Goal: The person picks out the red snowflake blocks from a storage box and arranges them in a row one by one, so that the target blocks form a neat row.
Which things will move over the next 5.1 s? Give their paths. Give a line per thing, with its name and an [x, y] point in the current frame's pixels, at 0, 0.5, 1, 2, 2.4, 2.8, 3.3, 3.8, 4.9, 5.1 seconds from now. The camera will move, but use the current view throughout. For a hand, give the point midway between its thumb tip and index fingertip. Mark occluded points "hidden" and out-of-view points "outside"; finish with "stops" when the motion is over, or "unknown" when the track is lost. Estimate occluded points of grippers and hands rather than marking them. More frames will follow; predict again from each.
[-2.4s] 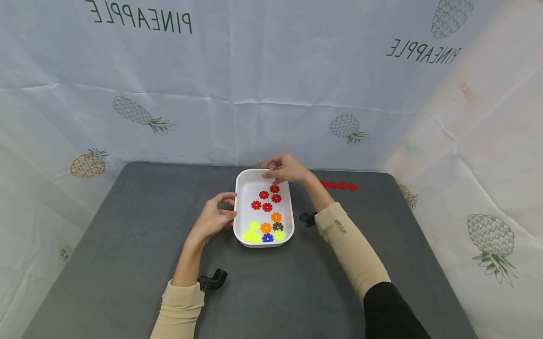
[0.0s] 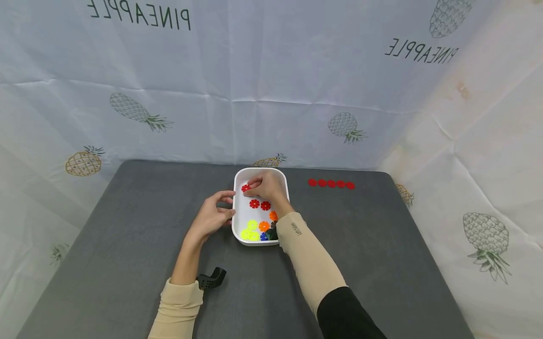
red snowflake block: [245, 188] [243, 189] [243, 190] [294, 167] [310, 185] [312, 190] stops
red snowflake block: [273, 188] [273, 188] [273, 188] [273, 188] [273, 188] [273, 188] [273, 188] [273, 188] [256, 193] [251, 194]
right hand: [245, 190] [242, 191] [241, 193] [293, 170] [311, 187] [313, 192] [304, 179] [267, 174] [248, 187] [248, 192]

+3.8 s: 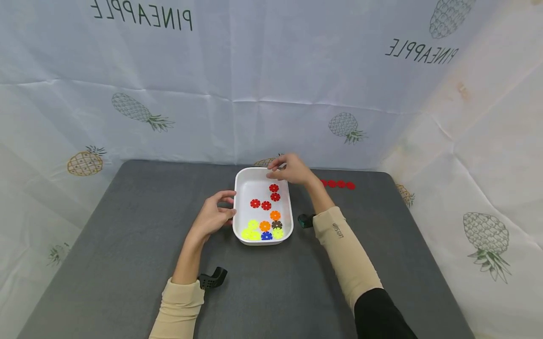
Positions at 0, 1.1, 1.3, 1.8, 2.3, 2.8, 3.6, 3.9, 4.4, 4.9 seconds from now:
red snowflake block: [274, 187] [257, 193] [251, 194] [248, 191] [246, 191] [245, 191] [245, 192] [245, 192] [245, 179] [286, 166]
right hand: [268, 174] [249, 187] [249, 192] [249, 192] [246, 193] [243, 194] [242, 195] [242, 195] [242, 181] [283, 168]

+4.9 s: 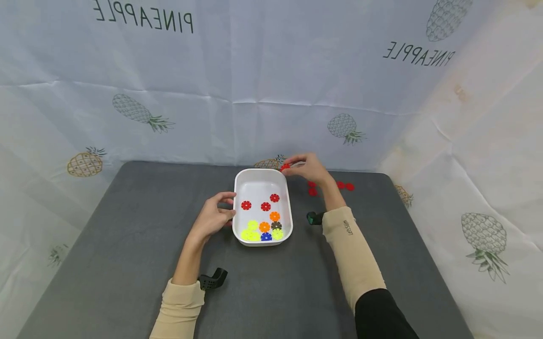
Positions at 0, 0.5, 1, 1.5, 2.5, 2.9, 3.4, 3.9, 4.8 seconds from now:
red snowflake block: [286, 167] [319, 186] [323, 192] stops
red snowflake block: [246, 205] [246, 205] [246, 205] [246, 205] [246, 205] [243, 203] [239, 199] [241, 193] [297, 168]
right hand: [283, 169] [318, 188] [324, 192] [310, 181] [246, 200] [243, 205] [238, 204] [240, 197] [294, 173]

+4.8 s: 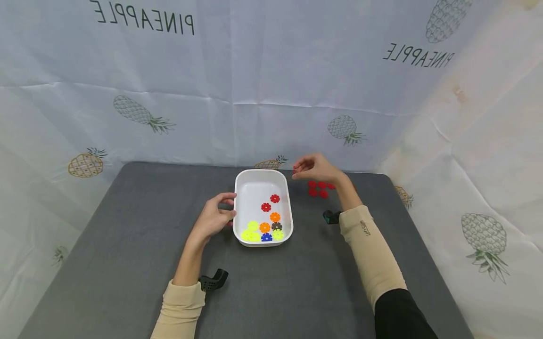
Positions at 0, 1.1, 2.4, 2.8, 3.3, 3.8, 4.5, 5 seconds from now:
red snowflake block: [297, 169] [332, 194] stops
red snowflake block: [266, 207] [266, 207] [266, 207] [266, 207] [251, 210] [244, 200] stops
right hand: [294, 174] [336, 197] [259, 184] [256, 202] [251, 208] [244, 203] stops

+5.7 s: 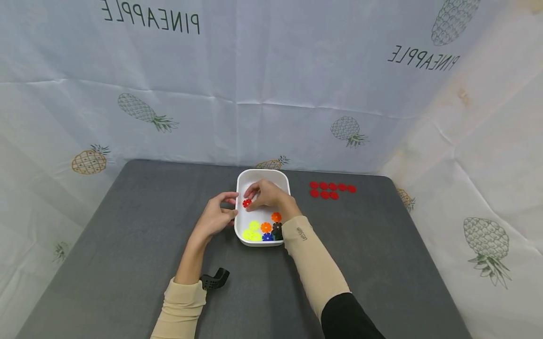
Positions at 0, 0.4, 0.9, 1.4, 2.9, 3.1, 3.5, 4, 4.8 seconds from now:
red snowflake block: [247, 202] [245, 200] [244, 198] [245, 187] [343, 196] stops
right hand: [244, 206] [243, 204] [242, 204] [243, 191] [345, 198] [344, 197] [323, 187] [281, 175] [253, 192]

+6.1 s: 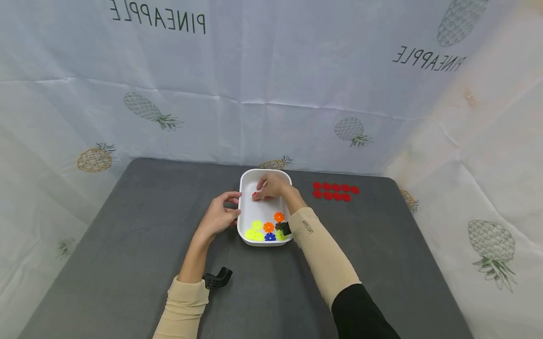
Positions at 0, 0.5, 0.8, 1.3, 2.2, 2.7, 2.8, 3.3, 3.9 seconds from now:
red snowflake block: [256, 196] [248, 192] [247, 189] [245, 190] [280, 173] [320, 197] [321, 199] [340, 199] [358, 198]
right hand: [256, 196] [248, 196] [244, 196] [244, 196] [279, 176] [320, 200] [321, 203] [340, 202] [361, 202]

